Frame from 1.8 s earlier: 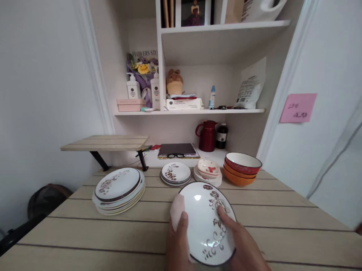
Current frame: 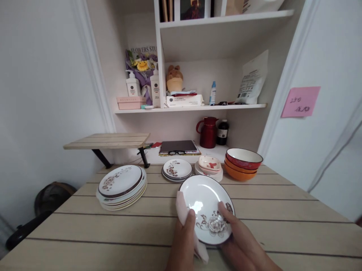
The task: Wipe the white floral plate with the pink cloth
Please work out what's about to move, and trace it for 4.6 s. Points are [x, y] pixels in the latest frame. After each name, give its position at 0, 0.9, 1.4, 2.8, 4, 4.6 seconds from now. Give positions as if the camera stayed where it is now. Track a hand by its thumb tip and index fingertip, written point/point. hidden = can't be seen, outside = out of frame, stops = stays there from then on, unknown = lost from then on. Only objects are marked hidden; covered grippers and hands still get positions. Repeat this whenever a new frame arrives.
white floral plate: [206, 211] [196, 228] [198, 222] [196, 220] [194, 232] [188, 240]
pink cloth: [183, 213] [179, 207] [184, 211] [200, 223] [194, 213] [192, 211]
left hand: [193, 208]/[194, 207] [174, 204]/[185, 198] [181, 208]/[178, 195] [194, 237]/[199, 212] [184, 218]/[187, 199] [184, 215]/[188, 200]
right hand: [215, 203]/[208, 202] [206, 214]/[198, 211] [208, 212]/[200, 208] [213, 203]/[201, 206] [210, 206]/[194, 209] [205, 211]/[189, 214]

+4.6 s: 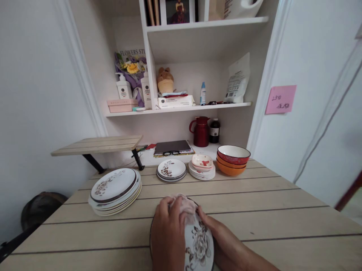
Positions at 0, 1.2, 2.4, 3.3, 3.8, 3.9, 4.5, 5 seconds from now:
white floral plate: [182, 237] [198, 205] [194, 219] [198, 212] [189, 233] [189, 231] [192, 224] [199, 210]
pink cloth: [186, 209] [197, 222] [190, 216] [194, 210] [194, 208] [199, 209] [184, 207] [211, 227]
left hand: [178, 213]/[182, 198] [191, 227]/[199, 221] [186, 216]/[192, 211] [191, 224]/[198, 204] [188, 220]/[192, 202] [199, 228]/[204, 207] [180, 211]/[185, 201] [206, 232]/[215, 231]
right hand: [198, 207]/[183, 212] [214, 190]/[200, 193] [208, 197]/[194, 202] [211, 195]/[196, 198] [202, 205]/[187, 209] [203, 203]/[190, 207] [207, 200]/[191, 204] [213, 192]/[198, 200]

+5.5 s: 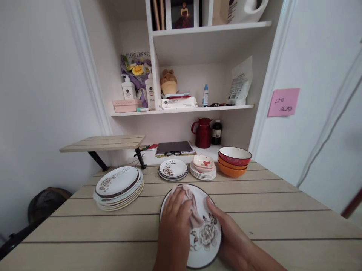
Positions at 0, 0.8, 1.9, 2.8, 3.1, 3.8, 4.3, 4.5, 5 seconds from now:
white floral plate: [191, 226] [192, 229] [197, 208] [199, 207] [194, 220] [198, 206] [189, 222] [190, 217] [194, 210]
pink cloth: [191, 205] [188, 207] [189, 204] [201, 217] [191, 199] [199, 213] [195, 212] [207, 222] [207, 219]
left hand: [186, 212]/[192, 203] [184, 211]/[190, 199] [190, 214]/[183, 200] [195, 221]/[204, 217] [183, 207]/[190, 195] [198, 221]/[201, 218] [188, 225]/[197, 200] [203, 239]/[214, 218] [203, 231]/[203, 206]
right hand: [205, 200]/[189, 203] [204, 202]/[187, 206] [212, 192]/[198, 197] [213, 188]/[197, 195] [206, 194]/[190, 200] [212, 187]/[195, 194] [204, 198]/[188, 203] [207, 194]/[192, 203] [206, 196]/[198, 201]

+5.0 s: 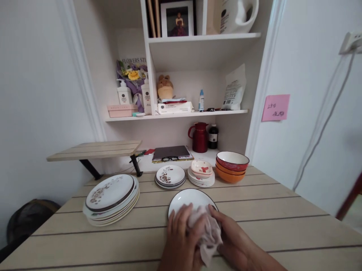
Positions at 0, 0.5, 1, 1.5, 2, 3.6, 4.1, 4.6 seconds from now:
white floral plate: [193, 223] [192, 224] [190, 227] [190, 225] [193, 227] [195, 232] [193, 230] [187, 226]
pink cloth: [208, 232] [202, 232] [200, 232] [200, 232] [200, 232] [196, 242] [195, 238] [191, 216]
left hand: [203, 247]/[203, 218] [175, 213]/[173, 205] [177, 222]/[186, 223] [177, 218]/[188, 220] [181, 212]/[196, 211] [180, 216]/[190, 213] [179, 216]/[191, 212] [174, 214]/[186, 209]
right hand: [205, 206]/[197, 212] [204, 205]/[191, 214] [211, 193]/[204, 192] [209, 193]/[200, 191] [205, 192]/[197, 198] [211, 229]/[203, 206] [212, 234]/[199, 206] [195, 206]/[187, 205]

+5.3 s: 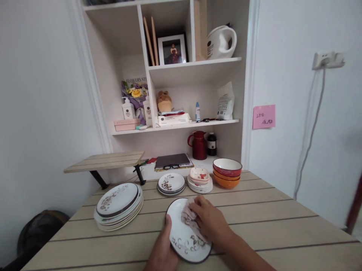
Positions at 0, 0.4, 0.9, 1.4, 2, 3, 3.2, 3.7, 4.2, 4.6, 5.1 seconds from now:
white floral plate: [189, 230] [193, 235] [192, 232] [191, 232] [192, 232] [193, 235] [192, 233] [181, 226] stops
pink cloth: [191, 217] [176, 216] [179, 232] [196, 255] [179, 223] [193, 227] [204, 210] [208, 206] [210, 220] [211, 223] [220, 229]
left hand: [172, 217]/[186, 213] [172, 216]/[188, 213] [171, 216]/[189, 214] [172, 216]/[190, 215] [173, 217]/[188, 213] [177, 217]/[186, 211] [177, 217]/[184, 213] [170, 216]/[177, 214] stops
right hand: [199, 219]/[190, 214] [189, 222]/[175, 214] [193, 236]/[174, 220] [202, 242]/[192, 244] [183, 240]/[183, 231] [202, 203]/[198, 202] [213, 193]/[208, 193] [214, 201]/[211, 203] [213, 212]/[210, 213] [209, 216]/[205, 206] [213, 219]/[211, 215]

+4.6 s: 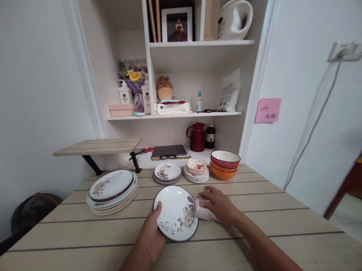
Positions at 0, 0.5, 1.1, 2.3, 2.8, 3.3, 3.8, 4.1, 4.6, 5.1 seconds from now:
white floral plate: [176, 213] [176, 214] [176, 213] [178, 215] [176, 214] [178, 217] [179, 217] [183, 219] stops
pink cloth: [204, 210] [212, 216] [177, 202] [181, 218] [182, 229] [169, 211] [170, 221] [183, 200] [173, 209] [181, 235]
left hand: [166, 202]/[172, 202] [165, 202]/[171, 200] [164, 201]/[173, 198] [166, 202]/[177, 199] [164, 202]/[176, 198] [162, 201]/[179, 197] [164, 202]/[180, 199] [165, 203]/[178, 198] [164, 202]/[180, 200] [163, 202]/[181, 202]
right hand: [203, 204]/[200, 195] [207, 207]/[205, 203] [180, 223]/[174, 215] [191, 224]/[187, 220] [193, 231]/[179, 215] [181, 210]/[168, 200] [176, 226]/[168, 206] [188, 206]/[179, 194] [183, 214]/[170, 200] [194, 238]/[174, 226]

